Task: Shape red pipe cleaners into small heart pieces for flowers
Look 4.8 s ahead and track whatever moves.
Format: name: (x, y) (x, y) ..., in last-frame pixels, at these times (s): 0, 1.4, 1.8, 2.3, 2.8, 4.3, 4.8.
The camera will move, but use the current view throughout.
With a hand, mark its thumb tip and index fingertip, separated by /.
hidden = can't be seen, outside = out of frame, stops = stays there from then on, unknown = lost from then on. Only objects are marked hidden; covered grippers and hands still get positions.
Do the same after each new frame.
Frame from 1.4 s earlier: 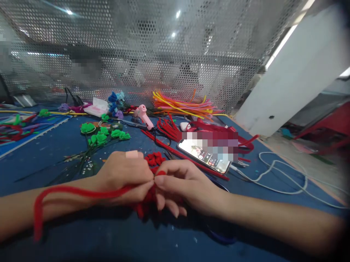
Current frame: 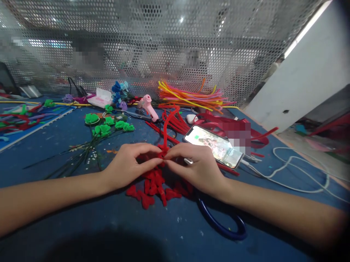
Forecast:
long red pipe cleaner: (166, 131) (157, 130) (143, 126) (160, 132) (173, 129) (208, 145) (187, 147)
left hand: (162, 159)/(163, 155) (163, 158)/(161, 165) (163, 157)/(162, 159) (161, 163)/(163, 165) (162, 159)/(160, 166) (164, 159)/(163, 165) (165, 160)/(163, 160)
right hand: (167, 160)/(165, 162) (170, 160)/(167, 165) (167, 157)/(165, 153) (168, 163)/(167, 167) (164, 160)/(168, 169) (155, 178)/(169, 178) (164, 154)/(165, 164)

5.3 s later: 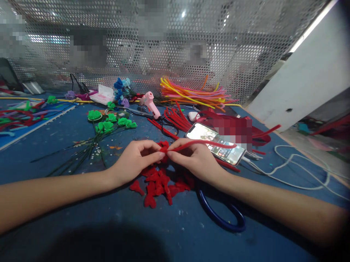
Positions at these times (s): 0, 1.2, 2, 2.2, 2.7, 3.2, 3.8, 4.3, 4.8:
long red pipe cleaner: (194, 143) (199, 152) (197, 152) (197, 155) (196, 158) (189, 146) (172, 139) (171, 140) (173, 146)
left hand: (167, 154)/(164, 158) (166, 154)/(162, 157) (165, 155)/(157, 147) (162, 154)/(151, 144) (161, 150)/(146, 141) (145, 132)/(137, 130) (141, 124)/(144, 124) (137, 123)/(145, 120) (145, 125)/(145, 128)
right hand: (168, 154)/(168, 156) (171, 156)/(173, 166) (168, 156)/(169, 166) (167, 159)/(168, 170) (165, 158)/(170, 172) (190, 146)/(184, 142) (190, 131)/(178, 142) (185, 128)/(179, 140) (191, 130)/(185, 138)

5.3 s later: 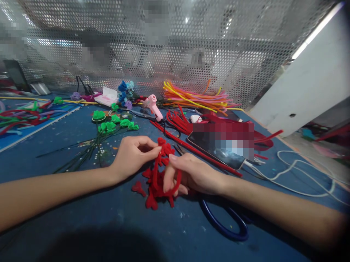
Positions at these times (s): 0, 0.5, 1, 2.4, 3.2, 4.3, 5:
long red pipe cleaner: (161, 194) (177, 192) (166, 170) (170, 155) (170, 154) (169, 154) (169, 161)
left hand: (160, 150)/(158, 153) (166, 161)/(165, 167) (169, 157)/(165, 164) (169, 161)/(162, 170) (169, 158)/(168, 149) (168, 159)/(170, 149) (170, 164)/(160, 152)
right hand: (166, 153)/(165, 190) (175, 147)/(171, 180) (173, 151)/(168, 153) (184, 142)/(177, 147) (180, 148)/(174, 148) (183, 152)/(176, 151) (173, 168)/(170, 166)

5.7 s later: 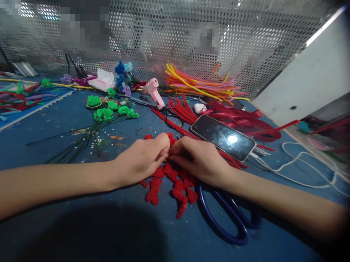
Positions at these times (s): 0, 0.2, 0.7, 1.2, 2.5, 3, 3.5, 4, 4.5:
long red pipe cleaner: (170, 151) (170, 151) (173, 152) (171, 148) (170, 143) (177, 146) (174, 144) stops
left hand: (165, 155)/(158, 157) (165, 154)/(161, 156) (173, 157)/(158, 142) (171, 152)/(164, 140) (171, 149)/(175, 146) (173, 150)/(174, 149) (173, 149)/(176, 142) (173, 150)/(175, 147) (172, 147)/(173, 147)
right hand: (171, 157)/(174, 156) (173, 154)/(180, 152) (175, 149)/(176, 145) (177, 146)/(174, 149) (177, 149)/(166, 149) (175, 149)/(177, 148) (179, 147)/(177, 152) (177, 150)/(174, 156) (176, 149)/(174, 153)

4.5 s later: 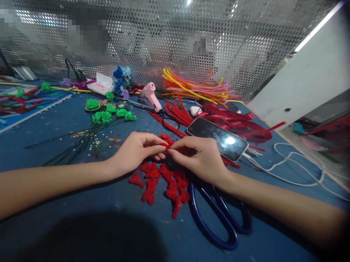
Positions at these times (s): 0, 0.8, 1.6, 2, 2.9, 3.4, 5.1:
long red pipe cleaner: (168, 146) (167, 147) (190, 151) (182, 145) (177, 145) (178, 144) (186, 132)
left hand: (167, 148)/(168, 149) (168, 150)/(168, 146) (171, 152)/(166, 156) (169, 146)/(166, 151) (170, 154)/(166, 154) (167, 148)/(165, 151) (171, 145)/(163, 146)
right hand: (171, 150)/(169, 154) (172, 147)/(171, 150) (174, 161)/(173, 160) (176, 153)/(172, 151) (175, 150)/(173, 149) (175, 147)/(175, 154) (194, 148)/(188, 148)

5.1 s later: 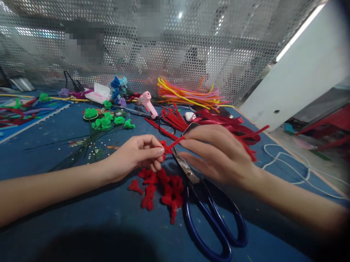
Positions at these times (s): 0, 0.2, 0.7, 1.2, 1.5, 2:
long red pipe cleaner: (180, 139) (179, 134) (200, 153) (204, 145) (198, 142) (190, 157)
large blue-handled scissors: (198, 186) (198, 186) (240, 193) (215, 206) (200, 197) (198, 197)
left hand: (168, 151)/(160, 152) (164, 147)/(159, 146) (162, 161)/(159, 159) stops
right hand: (188, 154)/(183, 154) (197, 192)/(211, 187) (232, 203)/(238, 200) (204, 207)/(214, 215) (191, 202)/(209, 213) (187, 184)/(210, 212)

